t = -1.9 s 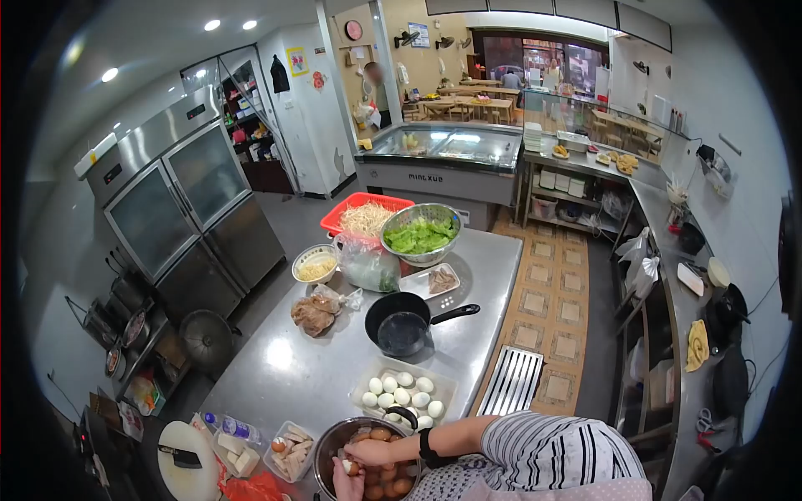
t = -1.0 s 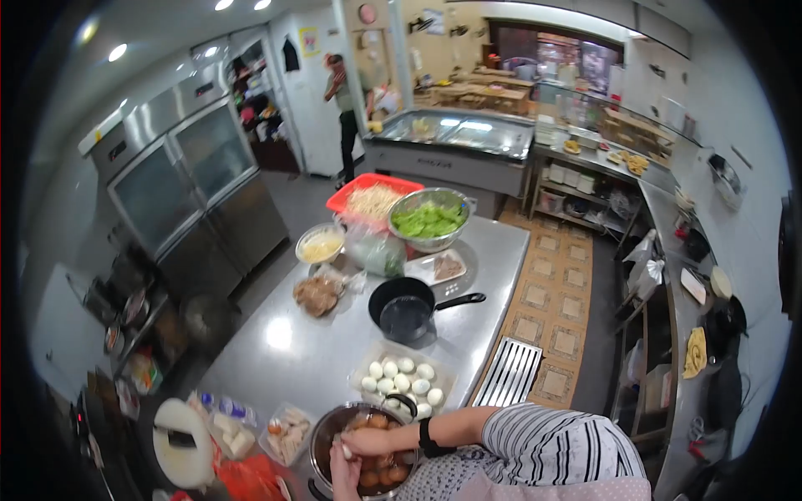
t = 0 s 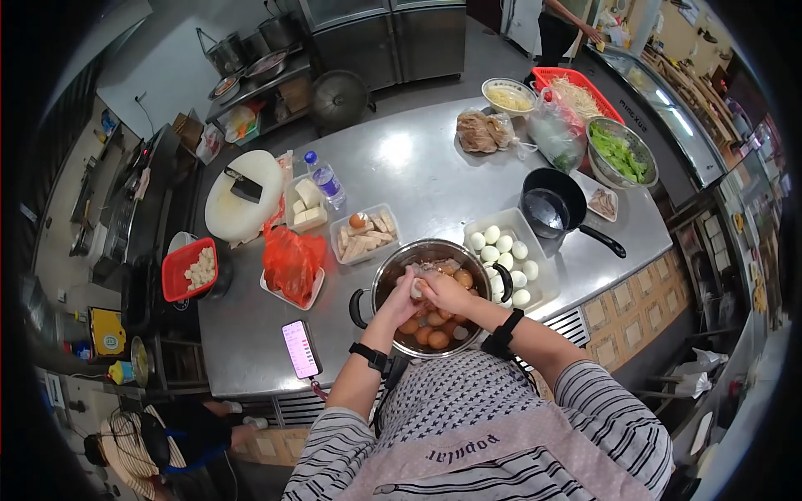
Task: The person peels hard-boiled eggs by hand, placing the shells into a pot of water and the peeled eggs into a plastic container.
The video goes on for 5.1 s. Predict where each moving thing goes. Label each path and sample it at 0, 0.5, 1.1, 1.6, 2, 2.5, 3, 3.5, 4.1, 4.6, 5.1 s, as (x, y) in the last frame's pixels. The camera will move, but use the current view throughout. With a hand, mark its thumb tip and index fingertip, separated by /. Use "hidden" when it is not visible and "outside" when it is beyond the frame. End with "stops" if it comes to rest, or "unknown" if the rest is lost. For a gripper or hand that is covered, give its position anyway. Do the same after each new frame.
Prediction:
hard-boiled egg: (417, 288) (418, 291) (409, 285) (421, 287) (409, 288) (424, 296) (523, 259) hidden hidden hidden hidden
hard-boiled egg: hidden hidden hidden hidden hidden hidden hidden hidden hidden (451, 291) (429, 279)
left hand: (412, 269)/(426, 275) (416, 273)/(422, 277) (400, 274)/(407, 273) (413, 272)/(423, 276) (399, 273)/(408, 276) (415, 277)/(424, 289) (426, 325)/(419, 303) (425, 327)/(420, 304) (428, 286)/(417, 289) (423, 341)/(415, 293) (412, 275)/(423, 278)
right hand: (421, 289)/(416, 276) (425, 282)/(424, 274) (442, 270)/(439, 255) (420, 299)/(422, 282) (425, 295)/(430, 284) (426, 313)/(418, 278) (517, 265)/(529, 247) (447, 316)/(440, 306) (461, 287)/(458, 276) (449, 307)/(439, 274) (430, 282)/(429, 262)

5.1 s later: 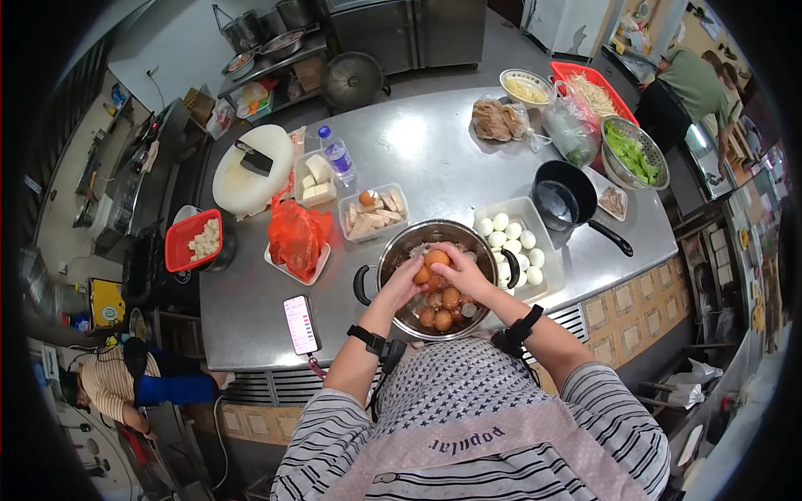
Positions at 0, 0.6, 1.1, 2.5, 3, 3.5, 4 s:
left hand: (420, 255)/(430, 258) (410, 252)/(424, 258) (405, 246)/(415, 257) (409, 254)/(416, 258) (420, 256)/(430, 259) stops
right hand: (438, 263)/(438, 243) (436, 257)/(440, 247) (434, 256)/(440, 245) (424, 284)/(425, 267) (434, 264)/(430, 255) (430, 271)/(427, 258) (430, 272)/(428, 264)

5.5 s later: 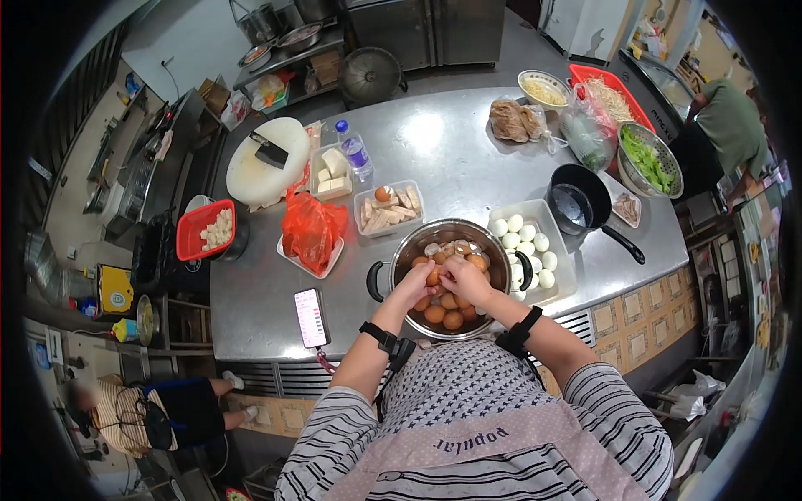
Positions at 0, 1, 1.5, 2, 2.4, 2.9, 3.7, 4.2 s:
left hand: (432, 259)/(442, 269) (426, 256)/(435, 261) (432, 260)/(437, 262) (429, 258)/(438, 264) (438, 261)/(440, 266) (437, 258)/(444, 266) (451, 286)/(446, 266) (444, 289)/(443, 267)
right hand: (443, 277)/(447, 274) (448, 271)/(448, 264) (445, 276)/(447, 273) (454, 266)/(456, 260) (444, 272)/(444, 267) (443, 271)/(438, 263) (442, 281)/(443, 275) (462, 273)/(464, 268)

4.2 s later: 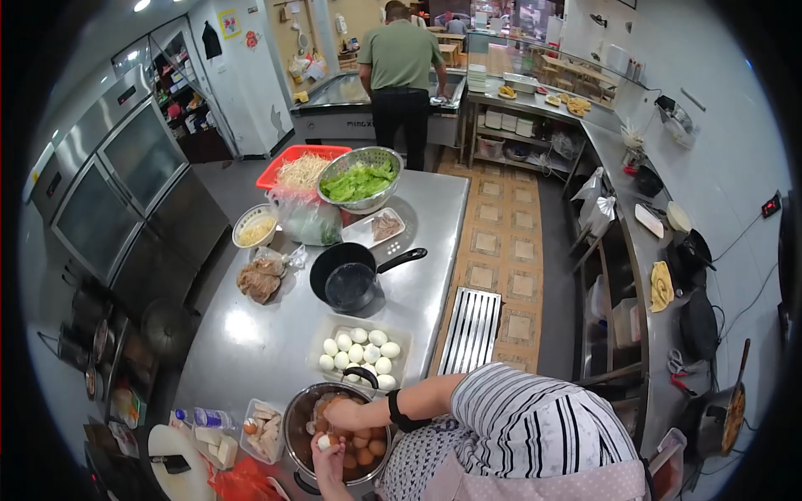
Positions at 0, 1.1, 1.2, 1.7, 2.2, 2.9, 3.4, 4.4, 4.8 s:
hard-boiled egg: (327, 442) (317, 440) (317, 439) (320, 444) (315, 443) (310, 433) (323, 433) (323, 431) (315, 426)
left hand: (338, 447)/(322, 434) (309, 440)/(312, 433) (308, 439)/(312, 433) (302, 437)/(319, 430) (302, 439)/(307, 433) (327, 437)/(317, 429) (324, 433)/(317, 428) (315, 436)/(316, 427) (310, 439)/(310, 436)
right hand: (336, 423)/(334, 418) (315, 413)/(315, 413) (310, 410)/(310, 410) (316, 443)/(312, 439) (312, 415)/(308, 415) (326, 422)/(312, 411) (334, 440)/(312, 431) (330, 441)/(316, 428) (317, 432)/(308, 421)

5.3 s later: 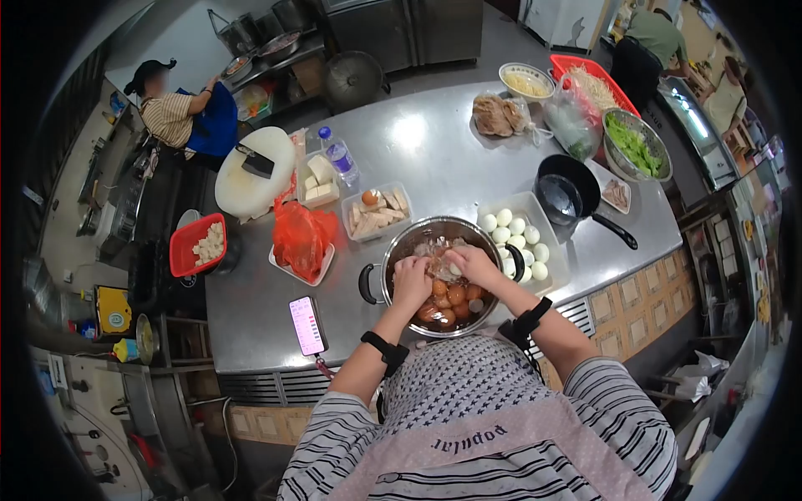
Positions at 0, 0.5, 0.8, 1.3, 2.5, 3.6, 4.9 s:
hard-boiled egg: (452, 263) (464, 273) (526, 241) (531, 253) hidden hidden hidden
left hand: (424, 276)/(428, 261) (443, 293)/(442, 274) (462, 312)/(469, 308) (459, 315)/(474, 305) (419, 255)/(428, 258) stops
right hand: (449, 255)/(449, 256) (459, 272)/(466, 272) (531, 232)/(523, 230) (526, 250)/(527, 237) (434, 274)/(434, 263) (435, 272)/(432, 265) (441, 267)/(439, 261)

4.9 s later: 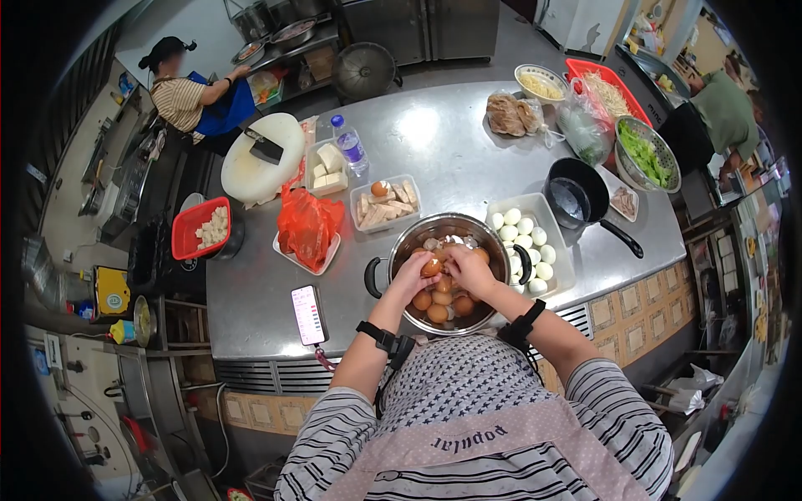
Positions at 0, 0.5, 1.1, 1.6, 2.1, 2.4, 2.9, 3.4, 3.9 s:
left hand: (428, 252)/(433, 255) (430, 253)/(436, 256) (429, 253)/(436, 257) (428, 252)/(435, 255) (434, 256)/(442, 261) (431, 256)/(439, 259) (441, 263)/(441, 262) stops

